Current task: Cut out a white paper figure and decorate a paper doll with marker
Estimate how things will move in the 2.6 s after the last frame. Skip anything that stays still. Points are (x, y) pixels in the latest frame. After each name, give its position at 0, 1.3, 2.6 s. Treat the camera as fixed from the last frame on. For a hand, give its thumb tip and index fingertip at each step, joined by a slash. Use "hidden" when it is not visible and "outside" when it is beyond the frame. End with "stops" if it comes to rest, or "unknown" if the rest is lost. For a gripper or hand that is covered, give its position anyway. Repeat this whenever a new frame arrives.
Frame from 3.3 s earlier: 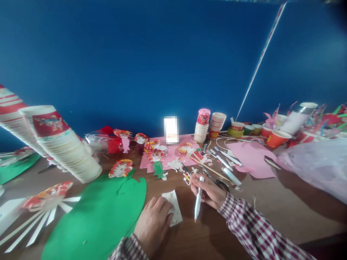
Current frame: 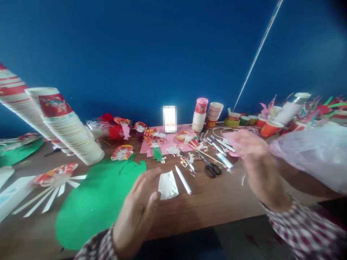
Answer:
right hand: (249, 158)/(245, 134) (205, 179)/(200, 172) (183, 189)/(179, 182)

